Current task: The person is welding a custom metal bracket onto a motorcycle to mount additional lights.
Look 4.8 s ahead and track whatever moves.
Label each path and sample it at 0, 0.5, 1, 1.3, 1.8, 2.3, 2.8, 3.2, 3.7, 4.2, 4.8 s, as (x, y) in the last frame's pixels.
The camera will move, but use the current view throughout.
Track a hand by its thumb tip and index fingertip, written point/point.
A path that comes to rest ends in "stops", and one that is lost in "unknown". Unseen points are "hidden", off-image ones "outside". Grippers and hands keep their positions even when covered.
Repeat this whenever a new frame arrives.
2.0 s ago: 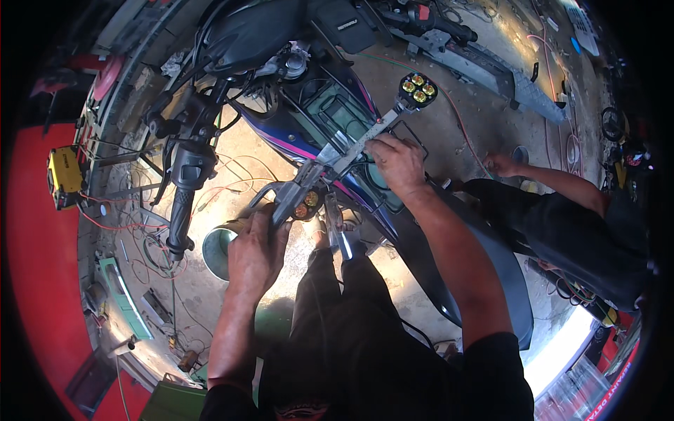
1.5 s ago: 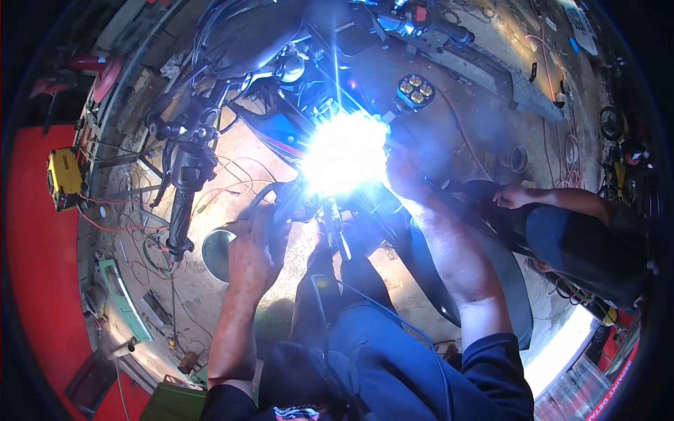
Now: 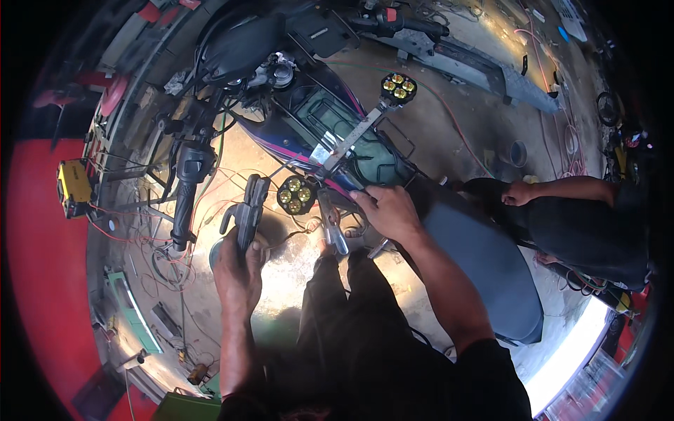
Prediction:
welding electrode holder with rod and cable: (251, 208) (252, 209) (257, 204) (244, 241) (232, 310) (156, 262) (175, 227) (203, 209) (233, 206) (190, 286) (267, 325)
metal chipping hammer: hidden hidden hidden hidden hidden hidden (166, 253) (166, 253) (166, 253) (171, 261) (177, 272)
left hand: (254, 240)/(238, 226) (258, 240)/(239, 224) (260, 231)/(243, 216) (252, 266)/(234, 252) (247, 326)/(239, 318) (167, 286)/(166, 265) (193, 306)/(194, 302) (181, 292)/(182, 290) (170, 255)/(170, 252) (174, 298)/(175, 299) (183, 275)/(185, 276)
right hand: (357, 194)/(366, 188) (348, 218)/(348, 210) (315, 204)/(337, 184) (320, 209)/(335, 193) (352, 242)/(348, 212) (194, 296)/(182, 271) (186, 241)/(180, 230) (210, 225)/(209, 219) (239, 227)/(245, 209) (191, 283)/(196, 275) (269, 315)/(286, 308)

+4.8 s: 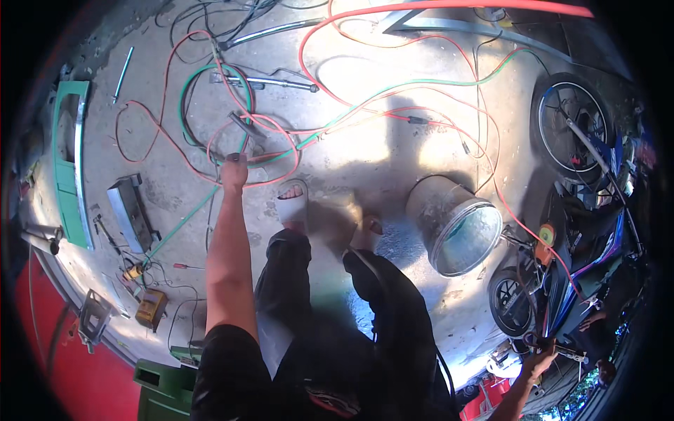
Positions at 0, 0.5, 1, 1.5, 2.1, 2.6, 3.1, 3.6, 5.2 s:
welding electrode holder with rod and cable: (561, 352) (522, 377) (550, 371) (571, 343) (581, 306) (582, 301) (584, 305) stops
metal chipping hammer: (243, 141) (231, 132) (344, 230) (592, 349) (619, 275) (617, 276) (621, 274) (620, 274) (593, 330)
left hand: (243, 151)/(237, 152) (234, 122)/(224, 121) (333, 210)/(323, 179) (584, 336)/(591, 327) (615, 272)/(620, 261) (611, 271)/(614, 262) (615, 268)/(618, 259) (614, 269)/(617, 257) (579, 319)/(587, 310)
right hand: (552, 342)/(550, 335) (527, 366)/(522, 363) (551, 367)/(549, 358) (575, 337)/(575, 332) (585, 303)/(583, 297) (587, 299)/(584, 292) (588, 302)/(586, 296) (585, 302)/(583, 298) (585, 320)/(586, 297)

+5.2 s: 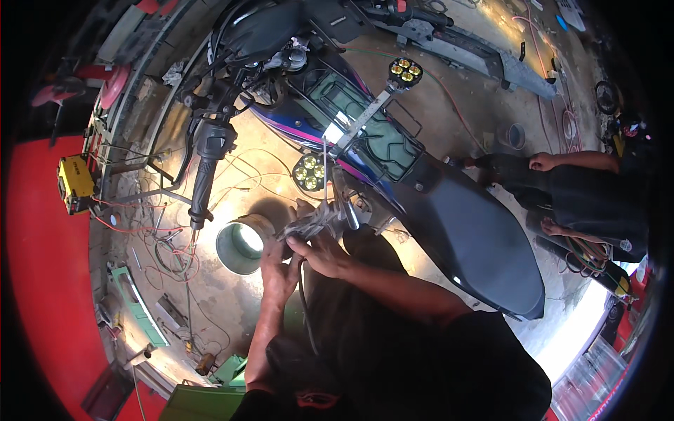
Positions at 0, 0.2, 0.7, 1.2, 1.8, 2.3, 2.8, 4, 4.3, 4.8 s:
welding electrode holder with rod and cable: (313, 223) (279, 211) (293, 182) (302, 170) (304, 168) stops
metal chipping hammer: (284, 253) (338, 220) (359, 205) (356, 201) (354, 196) (355, 195) (352, 194) (355, 186) stops
left hand: (301, 246)/(292, 229) (287, 239)/(277, 218) (293, 203)/(276, 189) (300, 190)/(285, 176) stops
right hand: (288, 245)/(290, 214) (326, 231)/(331, 209) (350, 208)/(355, 191) (344, 202)/(351, 191) (342, 202)/(349, 188) (342, 202)/(348, 187) stops

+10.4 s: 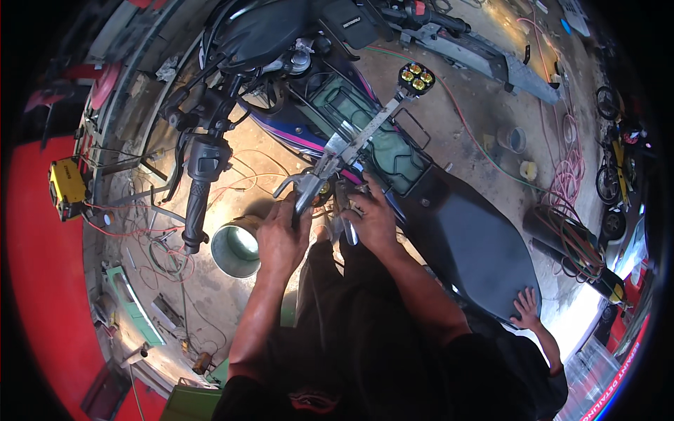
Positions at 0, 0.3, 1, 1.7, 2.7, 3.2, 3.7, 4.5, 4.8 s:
welding electrode holder with rod and cable: (311, 185) (307, 186) (302, 187) (306, 185) (306, 186) (303, 186) (292, 189) (308, 187) (299, 189)
metal chipping hammer: (357, 199) (356, 198) (356, 200) (356, 199) (356, 200) (357, 199) (372, 204) (356, 199) (371, 204)
right hand: (343, 214)/(350, 194) (342, 214)/(349, 195) (345, 213)/(349, 194) (344, 212)/(348, 194) (347, 207)/(351, 192) (344, 214)/(349, 195) (358, 211)/(364, 194) (342, 213)/(350, 196) (358, 210)/(369, 186)

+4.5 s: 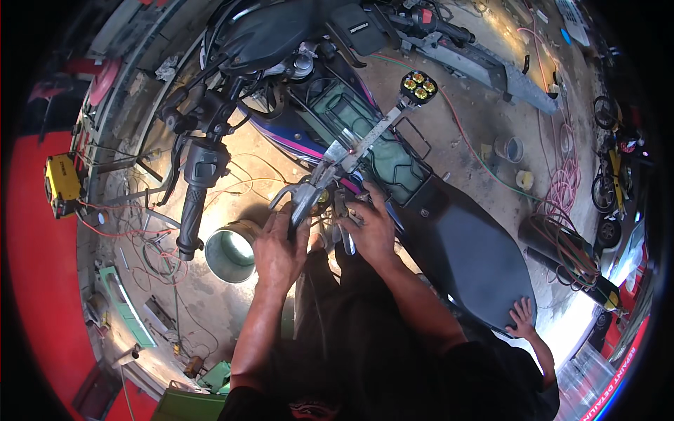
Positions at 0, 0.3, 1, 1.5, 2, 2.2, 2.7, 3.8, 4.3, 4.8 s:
welding electrode holder with rod and cable: (307, 194) (298, 196) (264, 225) (269, 230) (274, 237) (277, 235) (280, 239) (308, 203) stops
metal chipping hammer: (355, 207) (371, 212) (378, 152) (374, 165) (385, 160) (381, 158) (381, 162) (362, 224) stops
left hand: (305, 219)/(287, 200) (300, 220)/(282, 203) (274, 247)/(259, 234) (277, 252)/(263, 241) (284, 259)/(267, 248) (288, 259)/(271, 248) (289, 259)/(274, 249) (311, 228)/(292, 213) stops
right hand: (340, 221)/(349, 204) (357, 218)/(369, 195) (374, 151)/(375, 136) (368, 167)/(365, 163) (377, 168)/(376, 160) (375, 166)/(376, 160) (375, 165)/(375, 162) (350, 231)/(353, 221) stops

